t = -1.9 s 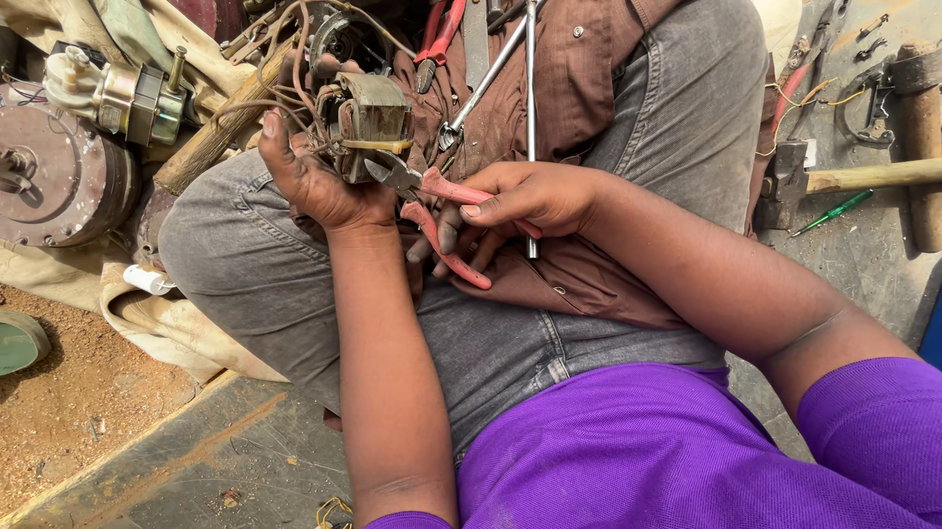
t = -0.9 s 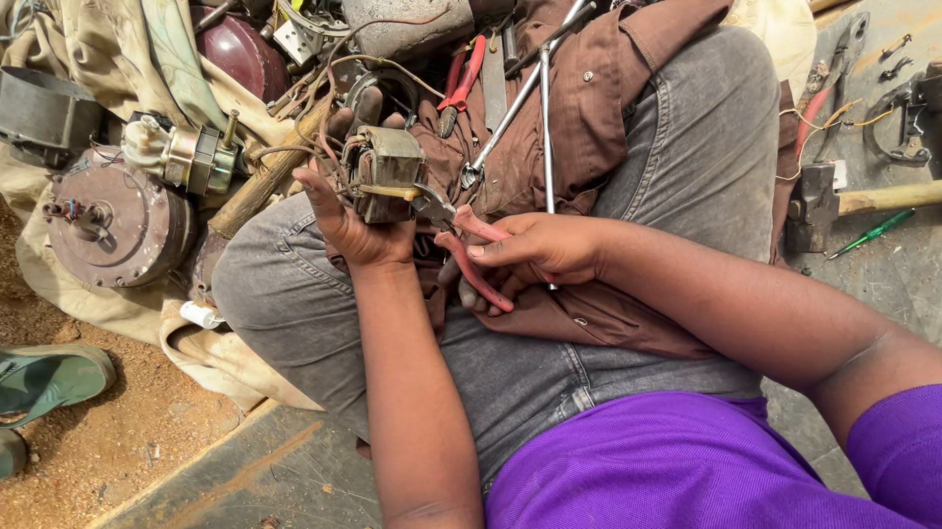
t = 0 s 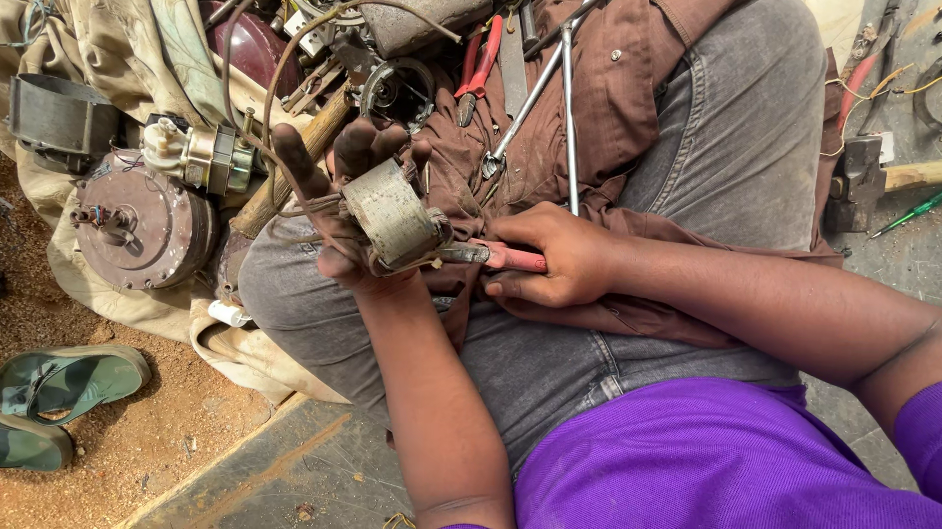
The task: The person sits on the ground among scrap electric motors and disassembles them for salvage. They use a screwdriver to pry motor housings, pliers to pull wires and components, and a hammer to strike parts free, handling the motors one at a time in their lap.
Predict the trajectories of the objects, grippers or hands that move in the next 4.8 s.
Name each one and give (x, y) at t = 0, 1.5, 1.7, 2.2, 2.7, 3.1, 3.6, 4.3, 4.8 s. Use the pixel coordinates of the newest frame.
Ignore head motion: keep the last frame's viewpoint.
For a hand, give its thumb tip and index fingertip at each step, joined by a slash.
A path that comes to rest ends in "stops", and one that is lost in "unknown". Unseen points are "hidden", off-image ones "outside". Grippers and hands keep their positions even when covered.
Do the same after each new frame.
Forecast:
small motor stator with wires: (390, 216) (411, 153) (402, 147) (389, 145) (405, 142) (412, 148) (421, 148) (405, 179) (387, 167)
pink-handled cutting pliers: (486, 256) (479, 176) (477, 168) (462, 175) (466, 171) (469, 161) (480, 183) (506, 116) (536, 97)
left hand: (308, 269)/(299, 141) (361, 132)/(357, 133) (356, 130)/(351, 132) (337, 136)/(341, 133) (381, 121)/(361, 117) (393, 123)/(370, 121) (390, 134)/(368, 119) (315, 177)/(350, 114) (301, 181)/(330, 126)
right hand: (495, 293)/(509, 266) (491, 212)/(500, 215) (495, 213)/(489, 205) (488, 223)/(469, 186) (483, 213)/(464, 175) (477, 197)/(485, 162) (503, 239)/(485, 235) (508, 173)/(493, 167) (502, 183)/(483, 142)

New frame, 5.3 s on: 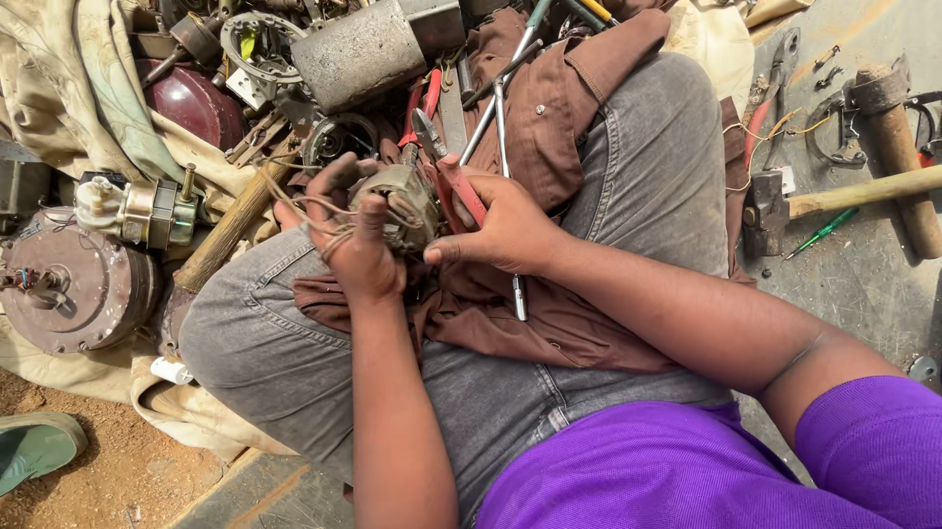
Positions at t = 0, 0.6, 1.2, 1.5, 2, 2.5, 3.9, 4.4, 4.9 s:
small motor stator with wires: (400, 206) (453, 49) stops
pink-handled cutting pliers: (446, 165) (554, 60) (486, 111) (428, 153) (409, 270) (408, 269) (386, 265) stops
shiny fan motor with shaft: (150, 212) (150, 212) (150, 212) (150, 212) (175, 222) (189, 204) (187, 165) (163, 171) (74, 300)
hammer with thick dark wooden handle: (228, 232) (228, 232) (228, 232) (228, 232) (228, 232) (228, 232) (228, 232) (271, 206) (281, 161)
left hand: (373, 207)/(349, 165) (482, 212)/(427, 156) (358, 297)/(276, 255) (193, 267)/(79, 226) (148, 187)/(87, 196) (194, 175)/(124, 151) (86, 179)/(90, 136) (48, 208)/(26, 157) outside
right hand: (432, 253)/(433, 192) (540, 83)/(523, 98) (486, 139)/(477, 166) (444, 221)/(440, 210) (439, 288)/(441, 262) (430, 273)/(431, 252) (295, 214)/(286, 189) (281, 183)/(301, 162) (272, 105)/(295, 122)

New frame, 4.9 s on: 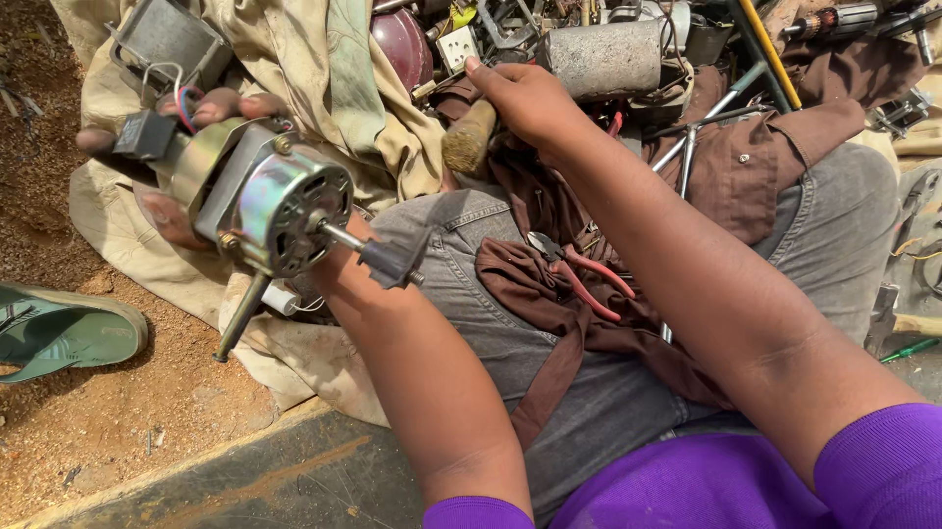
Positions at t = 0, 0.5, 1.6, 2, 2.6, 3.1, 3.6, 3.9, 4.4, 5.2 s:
shiny fan motor with shaft: (265, 194) (376, 76) (495, 70) (494, 71) (493, 75) (500, 79) (485, 73) (499, 75) (480, 70) (473, 73)
hammer with thick dark wooden handle: (474, 129) (677, 186) (661, 124) (827, 74) (897, 102) (719, 103) (669, 107) (829, 86) (664, 118) (673, 103)
left hand: (141, 201)/(87, 132) (280, 74)/(281, 57) (456, 33)/(412, 48) (457, 27)/(411, 41) (407, 37)/(399, 38) (417, 28)/(427, 37) (421, 39)/(414, 42) (432, 38)/(426, 46) (413, 39)/(407, 49) (395, 30)/(398, 47)
right hand: (472, 75)/(474, 98) (681, 227)/(659, 165) (641, 149)/(672, 66) (780, 95)/outside outside (708, 123)/(762, 10) (675, 127)/(728, 28) (815, 83)/(864, 11) (647, 139)/(680, 59) (666, 117)/(690, 28)

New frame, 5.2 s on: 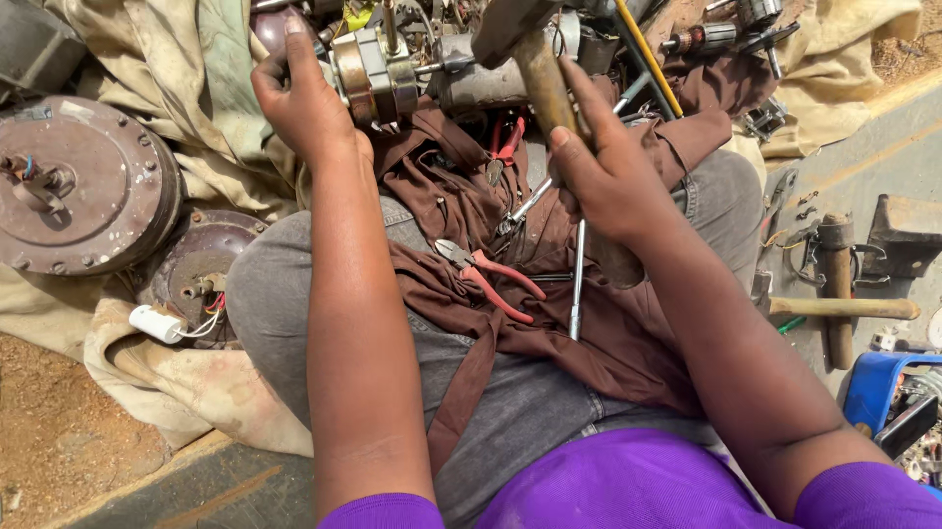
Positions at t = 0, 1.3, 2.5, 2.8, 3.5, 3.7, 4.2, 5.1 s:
shiny fan motor with shaft: (374, 76) (373, 79) (399, 108) (376, 102) (313, 85) (341, 70) (324, 27) (360, 87)
hammer with thick dark wooden handle: (556, 110) (534, 119) (817, 151) (626, 137) (570, 161) (569, 157) (570, 159) (558, 161)
left hand: (284, 29)/(291, 46) (286, 31)/(295, 55) (357, 26)/(331, 28) unknown
right hand: (558, 123)/(573, 38) (518, 148)/(531, 57) (842, 50)/(807, 83) (606, 169)/(608, 154) (553, 179)/(547, 172) (551, 179)/(542, 169) (550, 179)/(541, 170) (540, 172)/(527, 168)

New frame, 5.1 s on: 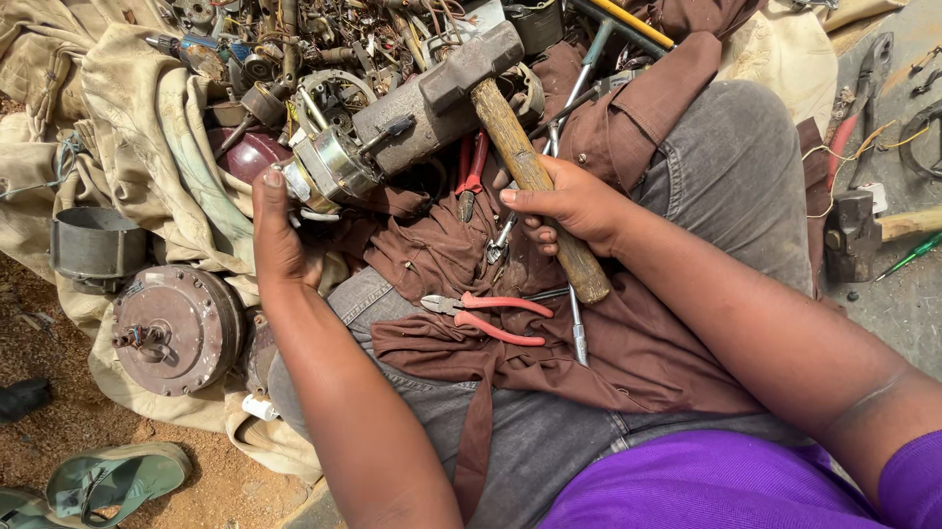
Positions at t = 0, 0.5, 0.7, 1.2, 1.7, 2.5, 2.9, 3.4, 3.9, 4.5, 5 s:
shiny fan motor with shaft: (333, 166) (344, 157) (355, 154) (356, 154) (350, 158) (349, 133) (345, 144) (354, 143) (330, 158) (333, 147) (338, 152)
hammer with thick dark wooden handle: (527, 169) (530, 166) (531, 160) (534, 156) (536, 165) (531, 161) (746, 190) (507, 171) (522, 157) (530, 158) (519, 165)
left hand: (269, 176)/(284, 164) (283, 153)/(300, 157) (280, 143)/(315, 145) (329, 149)/(309, 160) (274, 140)/(299, 170) (273, 132)/(301, 146) (272, 147)/(287, 164) (279, 142)/(302, 163) (275, 164)/(283, 185) (289, 146)/(269, 148) (351, 141)/(306, 156)
right hand: (506, 193)/(501, 184) (515, 176)/(502, 157) (516, 180)/(509, 144) (519, 173)/(521, 155) (517, 188)/(518, 148) (527, 189)/(517, 101) (665, 106)/outside (509, 211)/(503, 128) (519, 189)/(516, 104) (514, 179)/(523, 103) (503, 187)/(513, 108)

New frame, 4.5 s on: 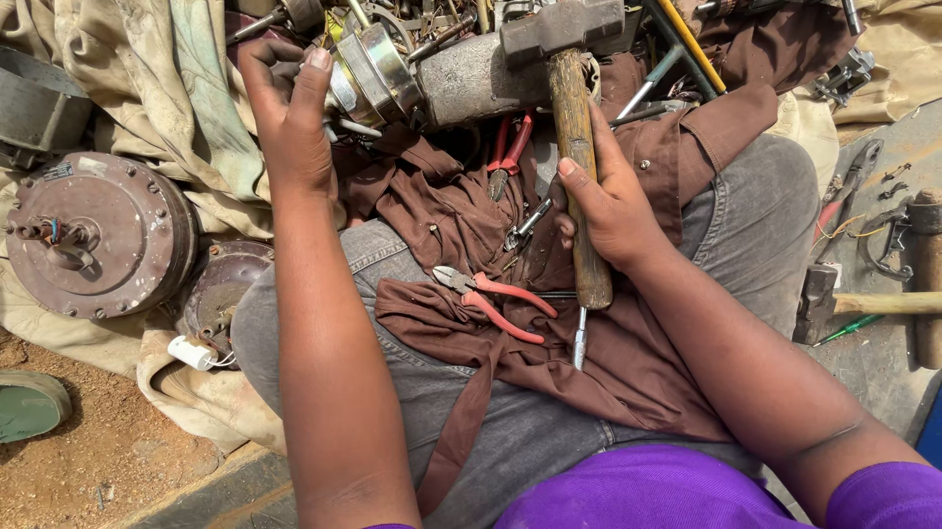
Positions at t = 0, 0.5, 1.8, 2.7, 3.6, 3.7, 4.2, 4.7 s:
shiny fan motor with shaft: (371, 78) (372, 86) (368, 102) (374, 97) (378, 96) (382, 93) (375, 99) (374, 113)
hammer with thick dark wooden handle: (577, 154) (564, 157) (771, 73) (553, 110) (521, 145) (551, 169) (730, 116) (730, 139)
left hand: (326, 58)/(294, 53) (393, 78)/(332, 78) (297, 51)/(306, 47) (296, 43)/(300, 30) (309, 40)/(305, 33) (320, 39)/(315, 41) (380, 67)/(326, 65) (392, 92)/(331, 95)
right hand: (560, 169)/(583, 98) (547, 174)/(572, 100) (628, 144)/outside (534, 164)/(601, 49) (535, 206)/(547, 103) (561, 207)/(581, 119) (720, 180)/(749, 86) (543, 159)/(524, 141)

